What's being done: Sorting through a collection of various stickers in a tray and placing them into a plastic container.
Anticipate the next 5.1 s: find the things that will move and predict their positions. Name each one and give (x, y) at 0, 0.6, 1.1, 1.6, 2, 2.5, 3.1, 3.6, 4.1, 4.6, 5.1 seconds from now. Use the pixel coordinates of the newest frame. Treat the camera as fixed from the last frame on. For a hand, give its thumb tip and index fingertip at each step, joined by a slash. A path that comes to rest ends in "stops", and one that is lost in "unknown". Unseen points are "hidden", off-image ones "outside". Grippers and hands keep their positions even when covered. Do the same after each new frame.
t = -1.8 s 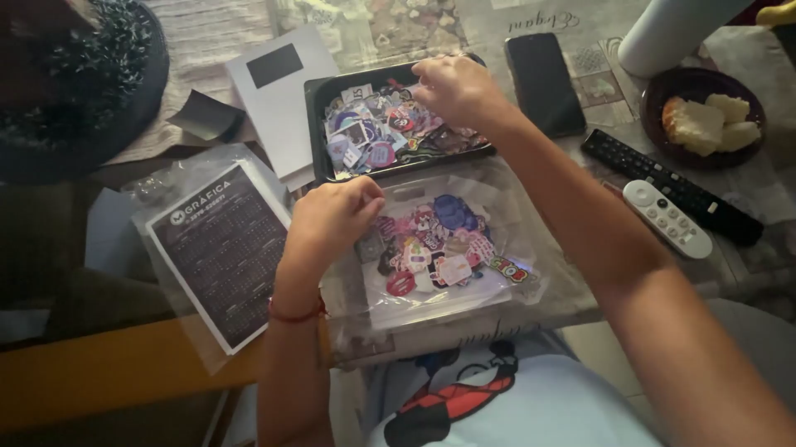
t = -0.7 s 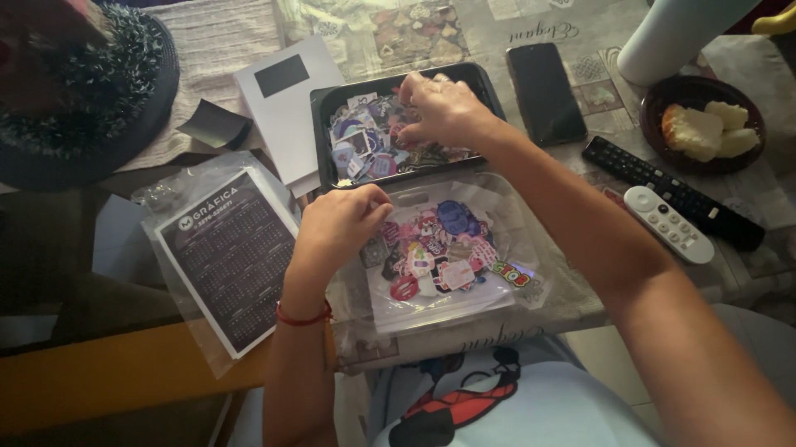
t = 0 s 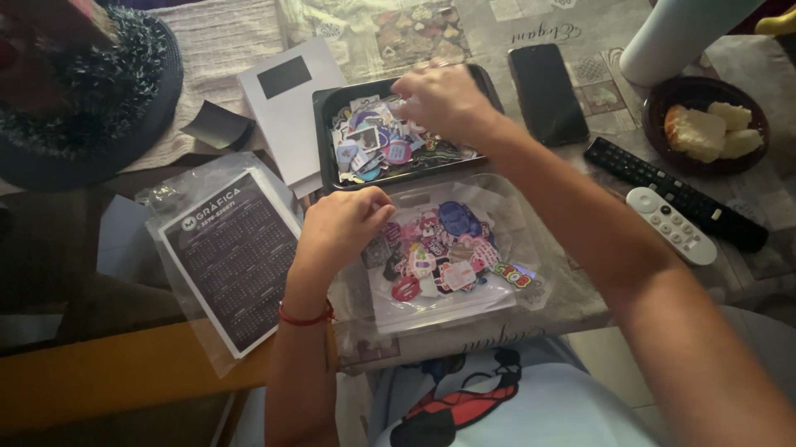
handful of stickers: hidden (370, 140) (385, 137) (406, 99) (395, 195) (402, 194) (385, 187) (364, 199) (331, 204) (381, 172) (393, 169)
piece of pale cake: (741, 143) (741, 143) (741, 143) (741, 143) (741, 143) (741, 143) (741, 143) (741, 143) (658, 106) (769, 95) (596, 225)
blue seashell sticker: hidden hidden hidden hidden hidden hidden (407, 191) (388, 200) (356, 205) (405, 177) (417, 174)
white sticker with text: hidden hidden hidden hidden hidden (399, 193) (377, 185) (357, 195) (321, 202) (373, 168) (385, 166)
left hand: (391, 207)/(389, 213) (390, 212)/(388, 208) (391, 210)/(387, 207) (390, 181)/(384, 181) (421, 215)/(420, 198) (431, 212)/(420, 219) (401, 197)/(406, 199) (382, 206)/(381, 209) (349, 211)/(354, 208) (398, 181)/(402, 181) (409, 177)/(415, 178)
right hand: (389, 113)/(393, 96) (360, 166)/(363, 128) (376, 146)/(375, 128) (411, 91)/(415, 89) (401, 201)/(383, 183) (436, 210)/(439, 197) (459, 221)/(450, 214) (471, 190)/(457, 185) (672, 103)/(679, 117) (748, 103)/(767, 108) (602, 258)/(574, 214)

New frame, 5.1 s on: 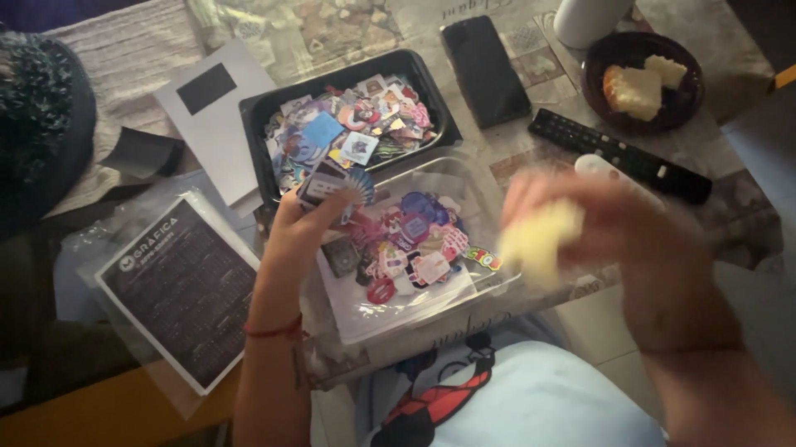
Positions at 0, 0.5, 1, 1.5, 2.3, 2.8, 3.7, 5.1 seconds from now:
clear plastic container: (410, 247) (410, 247) (409, 248) (441, 242) (414, 248) stops
handful of stickers: (335, 186) (243, 230) (245, 258) (281, 249) (315, 168) (357, 195) (305, 179) (352, 193)
blue seashell sticker: (361, 187) (267, 215) hidden hidden hidden (387, 197) (402, 196) hidden
white sticker with text: (325, 185) hidden hidden hidden hidden (348, 196) (293, 179) (341, 194)
left hand: (353, 193)/(361, 192) (282, 240)/(284, 232) (251, 255)/(263, 251) (285, 247)/(289, 221) (333, 170)/(341, 169) (383, 206)/(390, 193) (325, 185)/(330, 168) (373, 206)/(385, 189)
right hand: (555, 267)/(519, 223) outside (512, 227)/(487, 205) (510, 160)/(503, 124) (408, 135)/(408, 121) (396, 209)/(401, 186) (418, 191)/(406, 168) (406, 207)/(406, 201)

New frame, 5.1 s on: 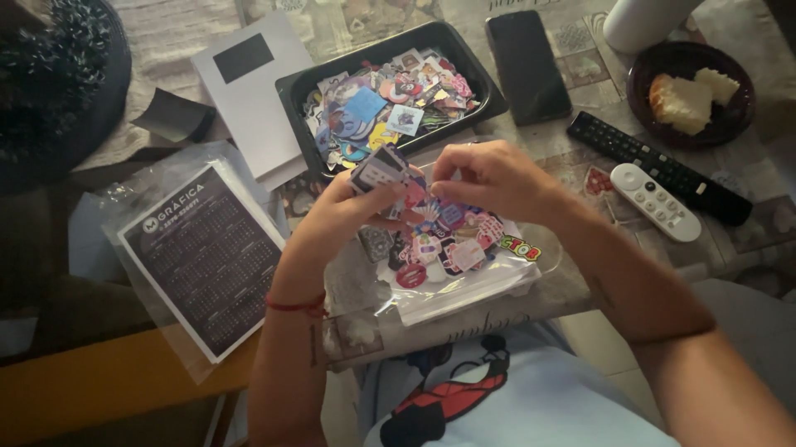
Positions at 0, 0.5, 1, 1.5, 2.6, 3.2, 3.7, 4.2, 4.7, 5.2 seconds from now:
handful of stickers: (386, 175) (353, 158) (355, 157) (394, 189) (365, 165) (360, 158) (356, 156) (383, 186) (369, 187) (333, 155)
white sticker with text: (377, 174) (343, 159) (343, 160) (393, 188) (437, 220) (427, 246) (382, 272) stops
black sticker with white border: hidden hidden hidden hidden (361, 161) (356, 155) (349, 152) (385, 185) (396, 174) (403, 235)
left hand: (407, 190)/(419, 175) (374, 168)/(383, 161) (376, 169)/(386, 164) (409, 207)/(419, 200) (389, 177)/(391, 184) (380, 173)/(386, 176) (376, 166)/(377, 174) (408, 212)/(402, 207) (403, 208)/(403, 207) (361, 162)/(362, 165)
right hand: (437, 196)/(436, 190) (452, 189)/(454, 188) (458, 250)/(461, 247) (435, 200)/(445, 198) (440, 206)/(430, 203) (437, 228)/(434, 223) (395, 244)/(397, 240) (405, 182)/(411, 167) (414, 167)/(416, 160) (407, 220)/(392, 211)

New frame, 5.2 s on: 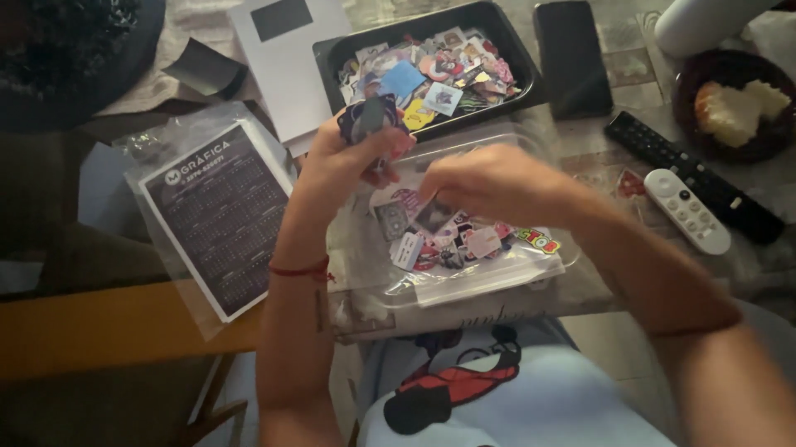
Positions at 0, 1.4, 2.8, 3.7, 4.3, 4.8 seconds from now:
handful of stickers: (372, 124) (408, 147) (390, 139) (403, 140) (400, 139) (381, 129)
black sticker with white border: (434, 215) (402, 240) stops
teal sticker: (369, 120) (448, 168) (469, 207) stops
navy oval sticker: hidden hidden (461, 146) (487, 203) stops
round white sticker: hidden hidden (429, 160) (446, 160) (453, 158) (453, 160)
left hand: (401, 135)/(400, 139) (432, 165)/(424, 171) (416, 156)/(417, 148) (429, 154)/(430, 150) (426, 156)/(428, 147) (404, 129)/(411, 119)
right hand: (439, 200)/(425, 190) (463, 161)/(455, 141) (473, 148)/(475, 145) (460, 156)/(466, 152) (466, 160)/(464, 156) (471, 165)/(454, 149)

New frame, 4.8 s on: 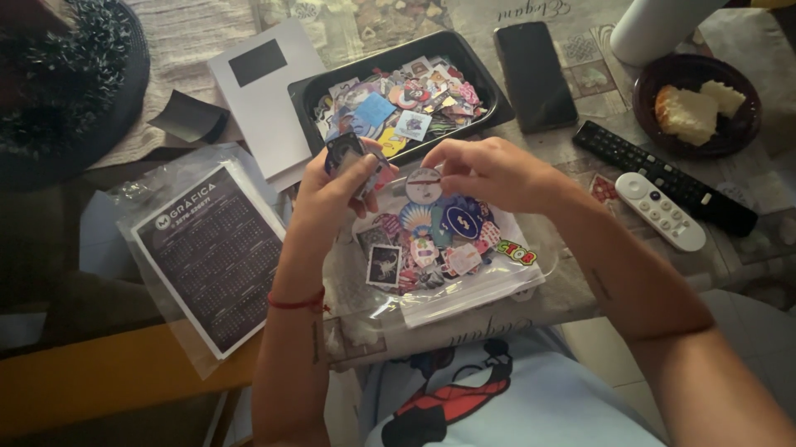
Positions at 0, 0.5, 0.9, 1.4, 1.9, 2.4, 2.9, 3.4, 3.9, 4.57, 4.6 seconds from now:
handful of stickers: (353, 161) (355, 164) (378, 178) (391, 178) (387, 177) (378, 175) (388, 179) (383, 175) (389, 184) (379, 176) (377, 175)
round white sticker: (423, 185) (425, 216) stops
black and cream sticker: hidden hidden hidden (395, 176) (410, 168) (416, 184) (437, 243) stops
black camera sticker: hidden hidden hidden hidden hidden hidden (416, 182) (440, 176) (467, 229) stops
cartoon face sticker: hidden hidden hidden hidden hidden hidden hidden (413, 177) (420, 187) (429, 165) (429, 164)
left hand: (374, 160)/(381, 149) (376, 159)/(384, 148) (410, 193)/(418, 171) (418, 193)/(415, 188) (402, 177)/(417, 177) (405, 176)/(408, 179) (411, 188)/(414, 170) (405, 185)/(409, 173) (411, 195)/(418, 178) (401, 184)/(407, 170) (400, 183)/(406, 169)
right hand: (445, 186)/(427, 172) (446, 188)/(433, 176) (432, 172)/(424, 163) (420, 211)/(420, 170) (427, 193)/(431, 167) (440, 184)/(436, 172) (436, 171)/(434, 160) (447, 173)/(447, 167) (433, 183)/(438, 174) (447, 170)/(433, 149) (447, 170)/(432, 149)

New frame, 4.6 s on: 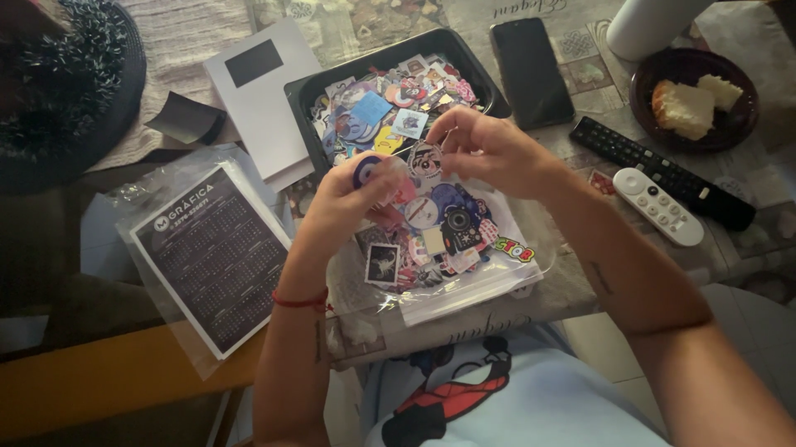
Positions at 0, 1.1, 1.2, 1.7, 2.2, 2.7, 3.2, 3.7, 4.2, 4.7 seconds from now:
handful of stickers: (374, 174) (386, 181) (391, 181) (389, 182) (385, 177) (387, 177) (379, 174) (390, 184) (383, 177) (384, 175)
cartoon face sticker: (425, 163) (439, 208) (439, 208) (439, 208) (439, 208) (439, 208) (439, 208) hidden hidden hidden
pink card sticker: hidden hidden hidden hidden hidden (410, 168) (417, 145) (446, 231) stops
bright pink lettered sticker: hidden hidden hidden hidden hidden hidden (413, 180) (422, 191) (456, 206) (456, 206)
left hand: (397, 182)/(403, 168) (412, 192)/(422, 171) (413, 198)/(423, 171) (407, 192)/(416, 173) (407, 189)/(413, 171) (411, 194)/(413, 179) (401, 190)/(402, 174) (412, 201)/(418, 180) (398, 183)/(404, 170) (397, 183)/(405, 177)
right hand: (444, 168)/(429, 147) (418, 188)/(420, 168) (420, 188)/(411, 157) (431, 166)/(433, 162) (422, 195)/(431, 173) (417, 183)/(424, 168) (434, 157)/(436, 163) (429, 187)/(434, 178) (458, 189)/(456, 179) (693, 71)/(684, 60)

